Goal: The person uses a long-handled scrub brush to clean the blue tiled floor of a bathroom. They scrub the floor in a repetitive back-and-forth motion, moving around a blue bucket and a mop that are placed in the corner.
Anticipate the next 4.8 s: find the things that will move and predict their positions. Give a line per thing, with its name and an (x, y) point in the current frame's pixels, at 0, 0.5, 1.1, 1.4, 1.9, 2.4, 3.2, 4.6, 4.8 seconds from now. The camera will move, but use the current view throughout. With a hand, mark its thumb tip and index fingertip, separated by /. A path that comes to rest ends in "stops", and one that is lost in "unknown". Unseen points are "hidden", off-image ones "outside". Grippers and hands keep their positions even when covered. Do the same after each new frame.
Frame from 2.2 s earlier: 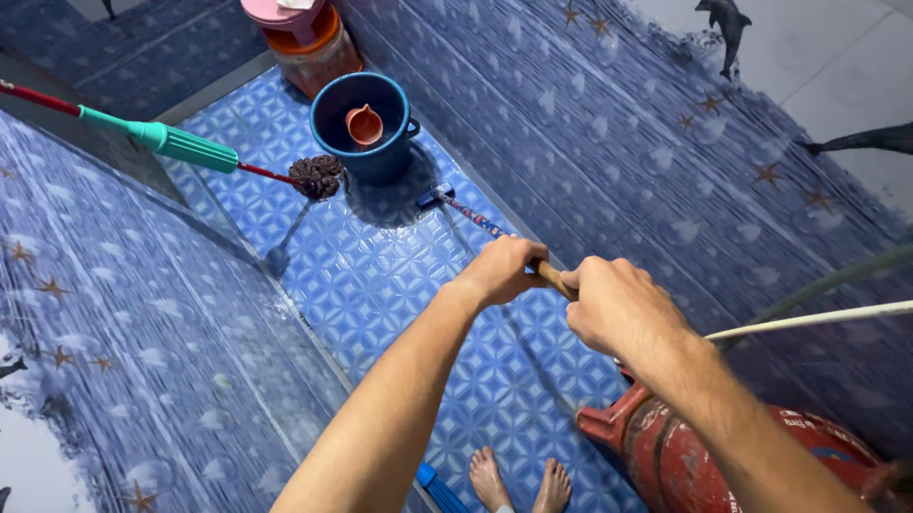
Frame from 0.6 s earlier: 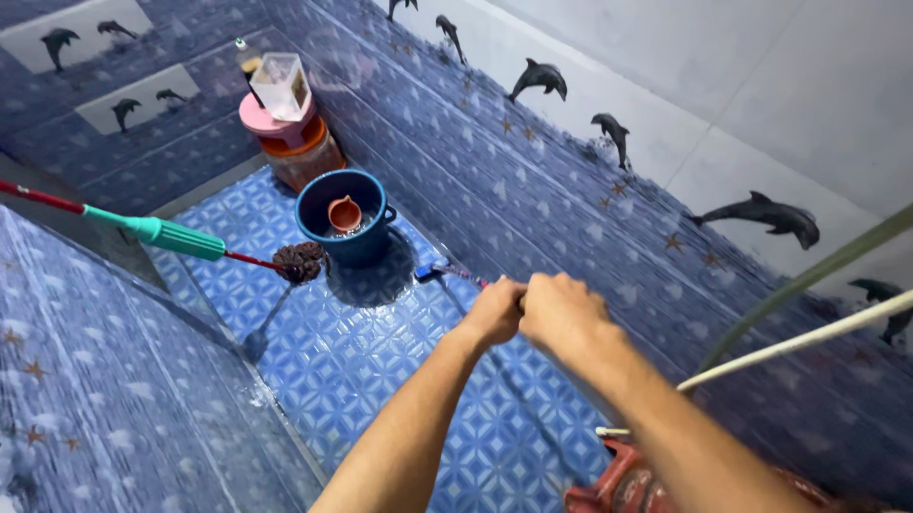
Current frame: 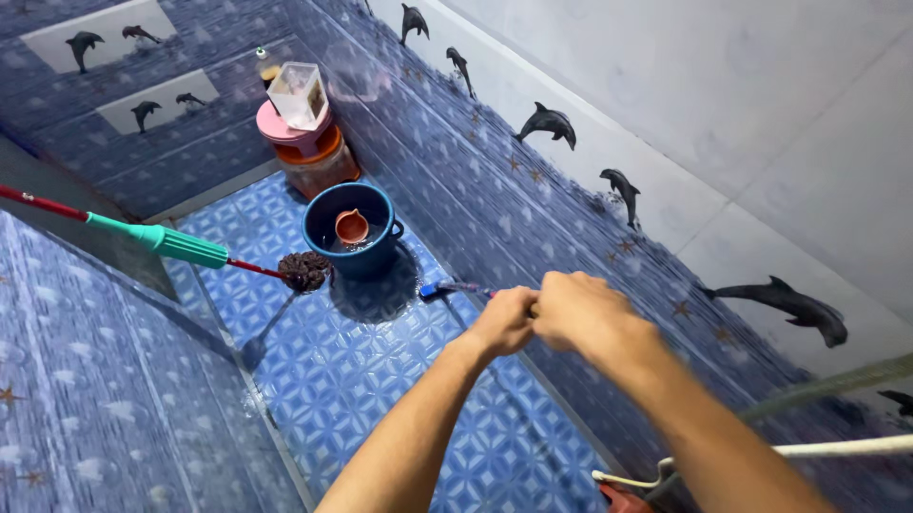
long-handled scrub brush with blue head: (485, 292) (475, 287) (377, 288) (336, 276) (306, 288) (286, 300) (238, 320) (269, 511) (278, 508)
left hand: (543, 322)/(549, 315) (533, 320)/(534, 316) (439, 315)/(444, 314) (394, 306)/(401, 305) (367, 316)/(361, 318) (346, 328)/(343, 332) (307, 344)/(307, 348) (363, 507)/(365, 507) (360, 509)/outside
right hand: (548, 320)/(558, 310) (544, 323)/(540, 323) (461, 312)/(449, 322) (391, 291)/(401, 298) (369, 306)/(382, 299) (346, 315)/(357, 310) (298, 348)/(306, 344) outside outside

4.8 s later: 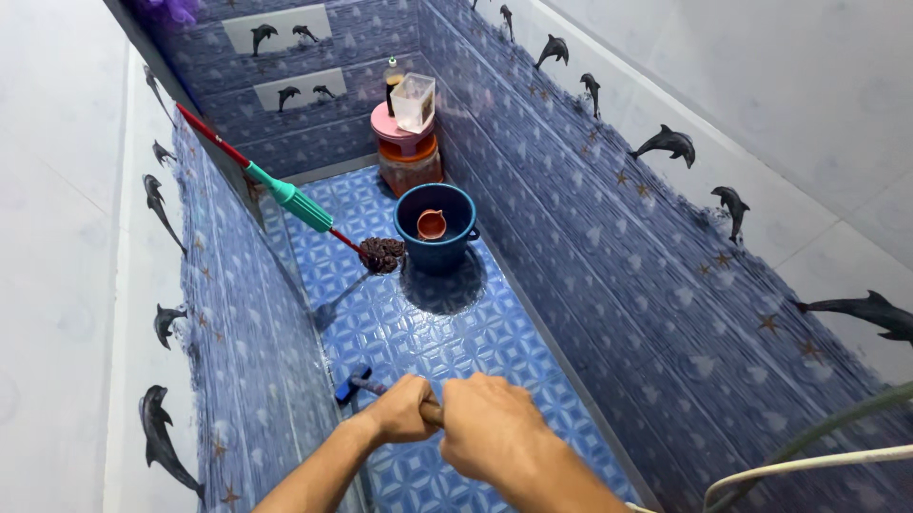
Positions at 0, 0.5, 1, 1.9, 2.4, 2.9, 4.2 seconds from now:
long-handled scrub brush with blue head: (382, 390) (389, 355) (385, 356) (457, 345) (493, 335) (550, 369) (604, 329)
left hand: (431, 423)/(418, 424) (432, 388)/(423, 391) (434, 391)/(427, 393) (501, 388)/(498, 392) (534, 379)/(532, 383) (594, 422)/(589, 423) (664, 376)/(648, 368)
right hand: (464, 435)/(465, 425) (458, 401)/(459, 396) (460, 403)/(464, 399) (545, 403)/(537, 392) (581, 389)/(574, 382) (654, 462)/(653, 436) (710, 368)/(708, 372)

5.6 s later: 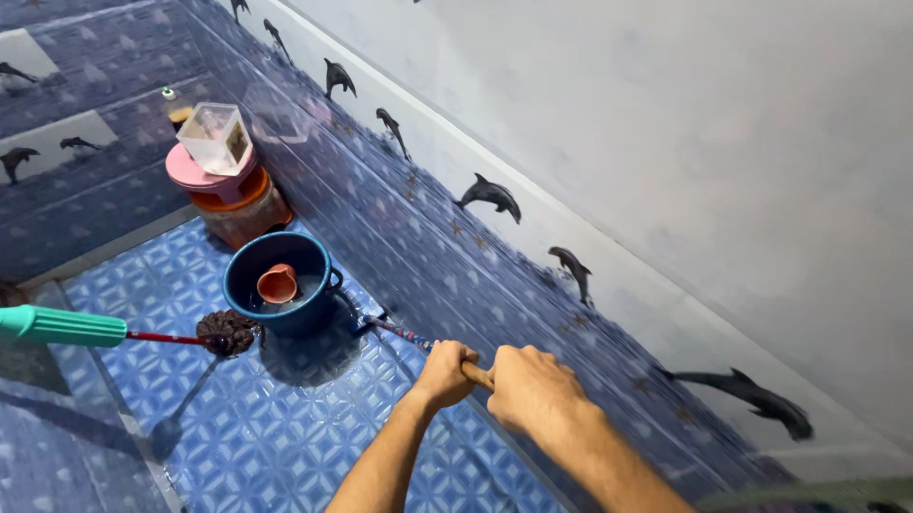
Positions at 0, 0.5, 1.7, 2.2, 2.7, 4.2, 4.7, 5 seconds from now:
long-handled scrub brush with blue head: (424, 343) (415, 333) (465, 388) (398, 302) (411, 341) (403, 340) (359, 311) (387, 330)
left hand: (485, 373)/(463, 375) (477, 370)/(465, 371) (522, 402)/(515, 406) (454, 325)/(451, 328) (494, 368)/(479, 369) (484, 349)/(475, 356) (427, 337)/(419, 341) (467, 352)/(471, 351)
right hand: (512, 395)/(501, 386) (502, 381)/(495, 369) (548, 440)/(556, 435) (463, 320)/(468, 319) (506, 370)/(495, 361) (495, 349)/(484, 340) (423, 347)/(422, 344) (485, 351)/(467, 338)

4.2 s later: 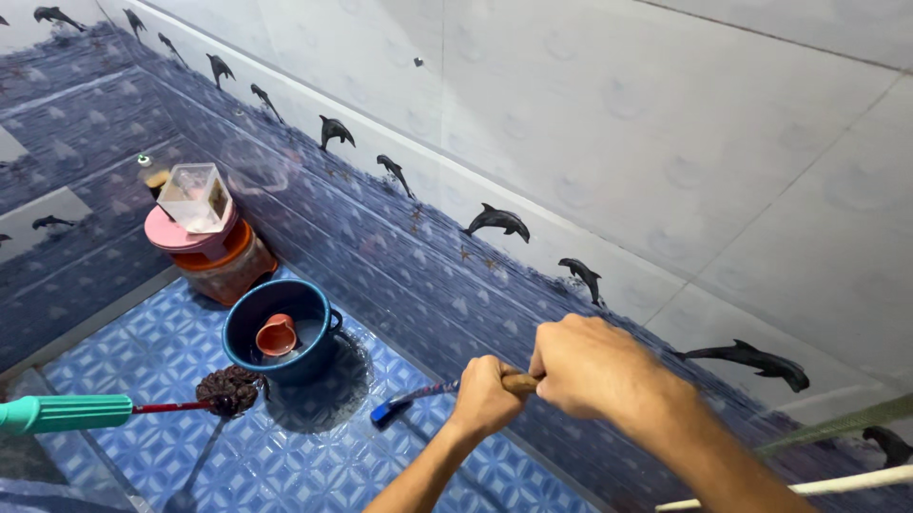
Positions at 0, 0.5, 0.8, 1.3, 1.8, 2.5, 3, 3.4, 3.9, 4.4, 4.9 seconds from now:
long-handled scrub brush with blue head: (449, 386) (395, 361) (430, 378) (397, 348) (426, 336) (334, 324) (356, 301) (360, 302) (380, 311) (431, 315) (457, 329)
left hand: (523, 380)/(514, 388) (461, 375)/(453, 380) (506, 385)/(508, 383) (460, 354)/(450, 359) (444, 346)/(434, 348) (405, 324)/(396, 323) (419, 310)/(416, 312) (436, 310)/(432, 314) (451, 324)/(446, 325) (487, 326)/(492, 325) (515, 340)/(520, 339)
right hand: (551, 386)/(535, 377) (472, 391)/(468, 387) (541, 389)/(517, 377) (479, 352)/(470, 352) (447, 334)/(457, 324) (397, 303)/(406, 298) (423, 292)/(420, 296) (442, 292)/(435, 298) (449, 320)/(439, 312) (513, 315)/(514, 308) (552, 330)/(547, 326)

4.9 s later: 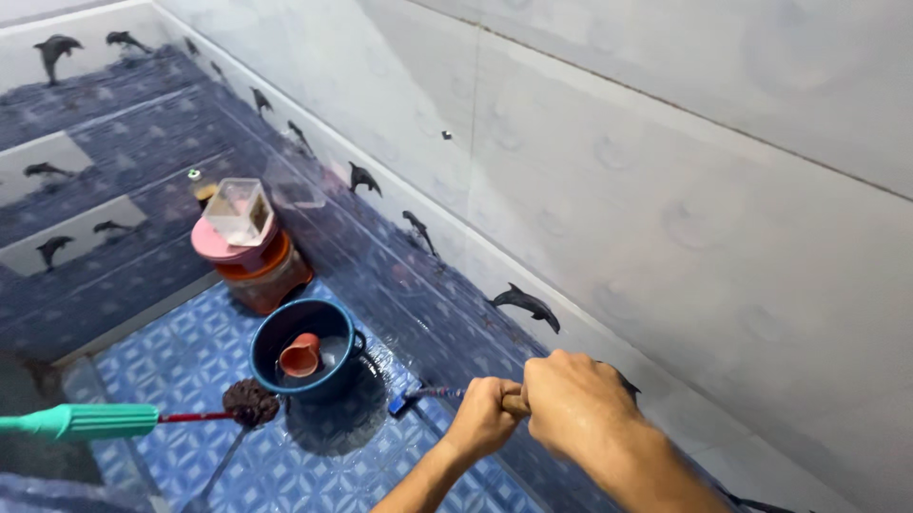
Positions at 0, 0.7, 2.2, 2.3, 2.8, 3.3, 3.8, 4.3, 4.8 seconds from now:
long-handled scrub brush with blue head: (455, 393) (427, 400) (424, 404) (437, 420) (432, 503) outside outside outside (266, 492)
left hand: (519, 407)/(526, 407) (494, 413)/(504, 407) (487, 427)/(484, 425) (506, 446)/(495, 448) outside/(521, 497) outside outside (138, 496)/outside (158, 429)/(140, 497)
right hand: (552, 414)/(549, 407) (505, 419)/(511, 408) (481, 436)/(484, 437) (507, 461)/(498, 453) outside outside outside (286, 503)/(293, 498) (309, 480)/(315, 481)

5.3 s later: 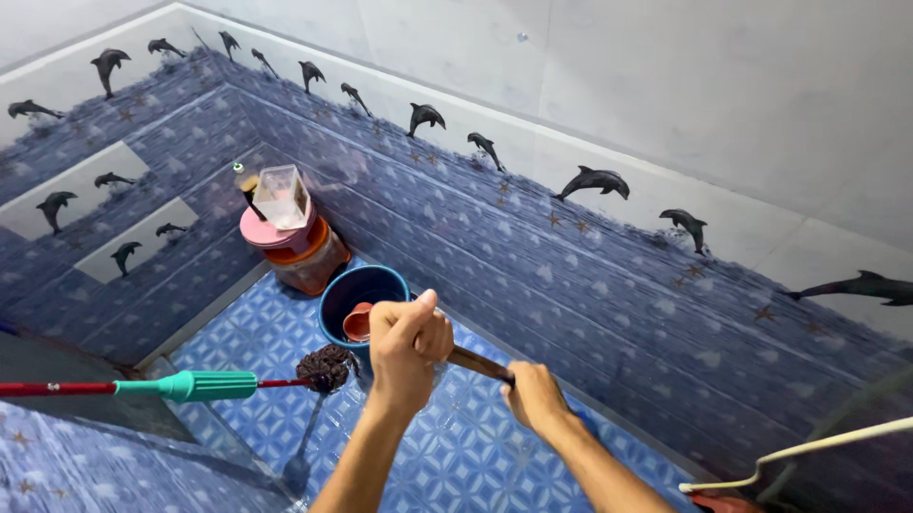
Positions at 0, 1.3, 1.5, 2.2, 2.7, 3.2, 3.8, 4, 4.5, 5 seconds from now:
long-handled scrub brush with blue head: (496, 372) (536, 385) (524, 363) (507, 366) (524, 392) (441, 358) (422, 359) (406, 366) (536, 437) (646, 457)
left hand: (428, 293)/(412, 351) (481, 312)/(456, 364) (484, 289)/(460, 337) (468, 296)/(443, 343) (483, 328)/(456, 372) (378, 292)/(357, 341) (372, 297)/(351, 351) (352, 315)/(365, 370) (482, 417)/(496, 385) (609, 451)/(611, 421)
right hand: (499, 382)/(505, 380) (534, 391)/(548, 391) (510, 369)/(525, 376) (510, 373)/(512, 380) (527, 389)/(528, 395) (447, 364)/(452, 367) (423, 354)/(436, 368) (399, 372)/(418, 365) (506, 450)/(541, 455) outside/(656, 512)

